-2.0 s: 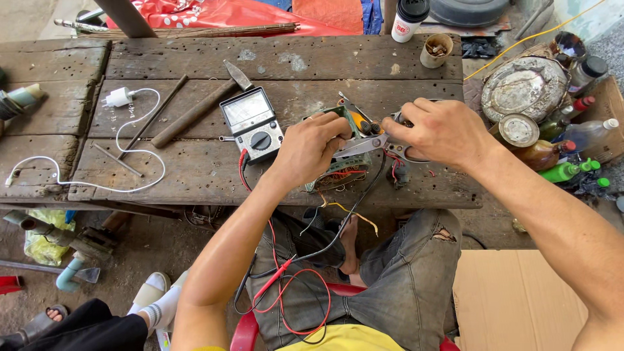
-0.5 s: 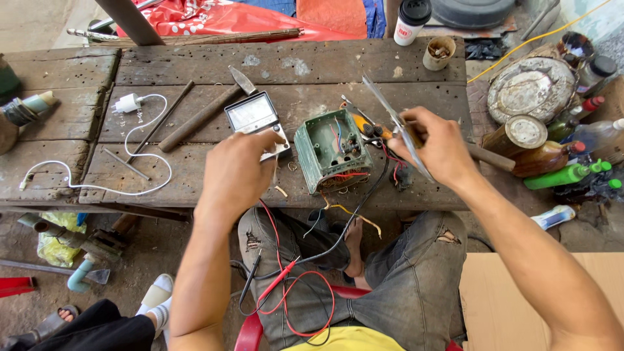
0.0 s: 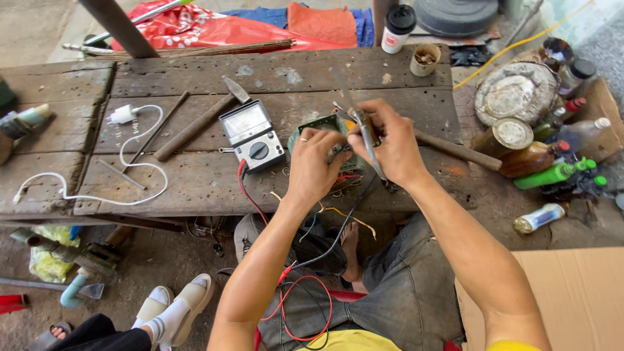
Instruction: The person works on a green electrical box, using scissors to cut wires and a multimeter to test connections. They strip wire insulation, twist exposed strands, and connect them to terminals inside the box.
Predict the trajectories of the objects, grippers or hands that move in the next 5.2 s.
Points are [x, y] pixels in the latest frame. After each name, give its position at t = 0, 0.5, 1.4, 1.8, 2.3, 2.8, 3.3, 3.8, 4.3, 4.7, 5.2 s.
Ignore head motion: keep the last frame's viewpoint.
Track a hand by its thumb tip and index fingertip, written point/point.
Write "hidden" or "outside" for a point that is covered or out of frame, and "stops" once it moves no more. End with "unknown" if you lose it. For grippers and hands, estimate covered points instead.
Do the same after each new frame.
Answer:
metal scissors with grey handles: [363, 127] [372, 157] [369, 158] [365, 159] [362, 166] [363, 159] [443, 151] [403, 145] [395, 105] [386, 147] [367, 154]
left hand: [350, 153]/[347, 142] [349, 146]/[348, 149] [346, 145]/[345, 152] [369, 162]/[346, 157] [371, 160]/[345, 160] [365, 148]/[354, 149] [305, 123]/[315, 130] [350, 143]/[348, 143] [349, 148]/[347, 148] [342, 145]/[345, 142] [346, 145]/[345, 148]
right hand: [350, 138]/[354, 109] [359, 180]/[378, 155] [357, 174]/[374, 154] [352, 175]/[368, 159] [349, 172]/[362, 163] [349, 170]/[365, 158] [457, 142]/[425, 149] [385, 162]/[396, 140] [382, 110]/[389, 90] [374, 165]/[389, 141] [360, 174]/[371, 147]

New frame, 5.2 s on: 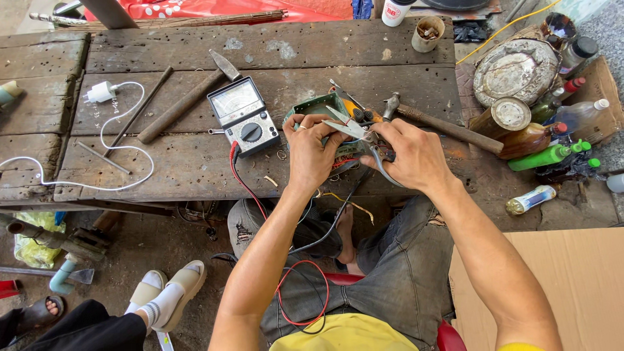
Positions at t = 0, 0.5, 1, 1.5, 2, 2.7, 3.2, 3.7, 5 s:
metal scissors with grey handles: [368, 137] [375, 131] [368, 132] [373, 141] [366, 140] [365, 139] [360, 141] [456, 129] [456, 153]
left hand: [346, 127]/[345, 130] [346, 128]/[347, 130] [346, 127]/[353, 119] [340, 131]/[345, 128] [347, 129]/[345, 132] [359, 142]/[345, 134] [374, 144]/[347, 141] [342, 130]/[338, 130] [302, 186]/[286, 203]
right hand: [360, 158]/[371, 129] [364, 150]/[379, 123] [362, 150]/[375, 143] [366, 164]/[378, 136] [360, 157]/[374, 138] [359, 154]/[370, 135] [349, 156]/[363, 143] [435, 129]/[458, 124] [445, 167]/[467, 160]

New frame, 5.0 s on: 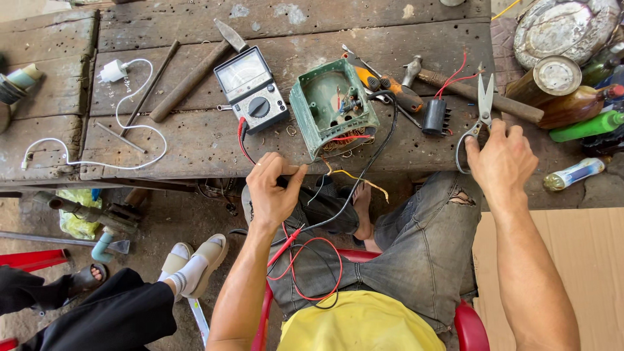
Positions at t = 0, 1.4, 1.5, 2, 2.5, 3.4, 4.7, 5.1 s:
metal scissors with grey handles: [483, 123] [478, 118] [478, 118] [478, 118] [478, 118] [488, 150] [412, 216] [426, 214]
yellow wire: [361, 179] [361, 179] [361, 179] [361, 179] [361, 179] [361, 179] [387, 176] [394, 174]
left hand: [305, 163]/[289, 180] [326, 222]/[332, 215] [340, 223]/[341, 208] [378, 204]/[385, 198] [377, 200]/[376, 204] [383, 195]/[388, 196] [398, 194]/[399, 196] [399, 185]/[406, 187]
right hand: [469, 138]/[495, 130] [336, 219]/[332, 213] [345, 215]/[342, 209] [388, 198]/[384, 198] [381, 199]/[380, 198] [486, 182]/[507, 146] [397, 231]/[391, 221] [409, 222]/[399, 207]

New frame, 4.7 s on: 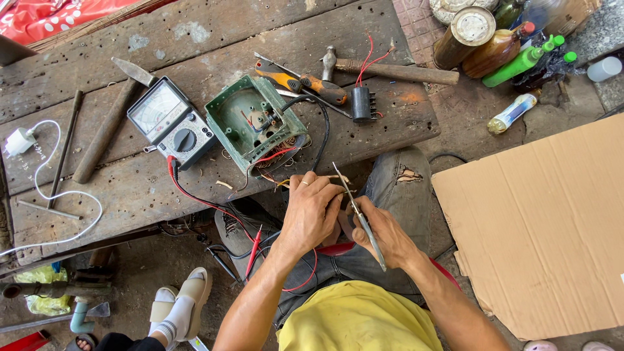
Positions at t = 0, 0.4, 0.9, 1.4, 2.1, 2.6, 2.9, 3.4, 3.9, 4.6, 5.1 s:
metal scissors with grey handles: [359, 214] [370, 210] [357, 203] [355, 200] [354, 198] [353, 192] [355, 191] [338, 189] [378, 176] [379, 179] [409, 115]
yellow wire: [331, 176] [337, 174] [290, 183] [288, 183] [284, 186] [286, 185] [288, 185] [324, 182] [333, 174] [340, 192] [303, 163]
left hand: [342, 195]/[344, 196] [340, 187]/[348, 186] [342, 186]/[343, 186] [340, 187]/[337, 191] [338, 184]/[339, 187] [338, 184]/[341, 185] [337, 192]/[340, 187] [344, 187]/[315, 190] [342, 184]/[317, 190] [336, 194]/[337, 190] [305, 149]/[313, 146]
right hand: [353, 229]/[348, 217] [361, 218]/[351, 202] [342, 222]/[353, 195] [338, 223]/[352, 187] [337, 216]/[349, 189] [338, 213]/[353, 181] [340, 212]/[353, 182] [326, 208]/[335, 182] [361, 186]/[359, 168] [348, 196]/[360, 174] [404, 134]/[419, 112]

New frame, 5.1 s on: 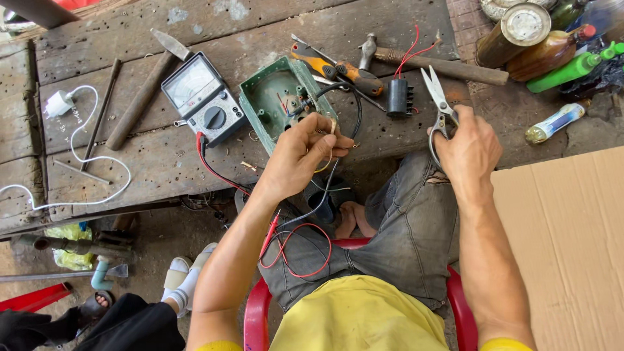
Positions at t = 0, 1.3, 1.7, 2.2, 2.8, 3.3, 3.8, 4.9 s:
yellow wire: [330, 151] [355, 157] [337, 163] [323, 193] [322, 194] [324, 204] [302, 178] [309, 177]
left hand: [334, 137]/[341, 135] [350, 155]/[359, 160] [334, 162]/[336, 164] [349, 201]/[354, 189] [342, 199]/[353, 202] [322, 199]/[330, 194] [296, 183]/[286, 174] [305, 179]/[304, 176]
right hand: [436, 132]/[456, 110] [363, 147]/[375, 158] [365, 152]/[367, 169] [357, 215]/[363, 219] [349, 223]/[364, 238] [367, 212]/[360, 205] [309, 180]/[303, 177] [313, 180]/[312, 179]

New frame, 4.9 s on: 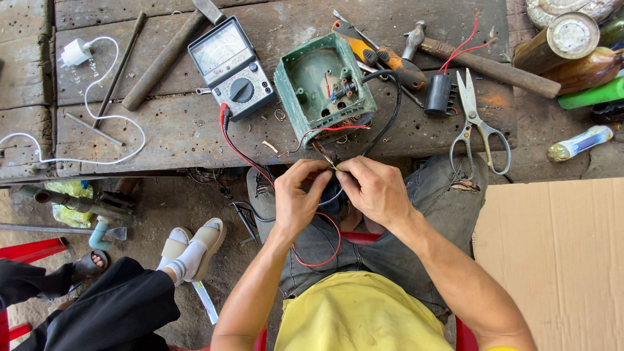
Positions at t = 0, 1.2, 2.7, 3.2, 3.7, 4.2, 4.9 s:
yellow wire: [335, 169] [332, 164] [335, 167] [332, 167] [353, 177] [346, 198] [349, 199]
left hand: [330, 170]/[329, 166] [327, 164]/[328, 161] [332, 166]/[333, 163] [328, 169]/[328, 167] [315, 176]/[316, 172] [349, 194]/[359, 195] [321, 170]/[336, 170]
right hand: [339, 172]/[338, 171] [335, 165]/[330, 160] [341, 168]/[339, 166] [338, 164]/[342, 164] [385, 196]/[380, 187] [363, 228]/[365, 228] [371, 245]/[365, 239]

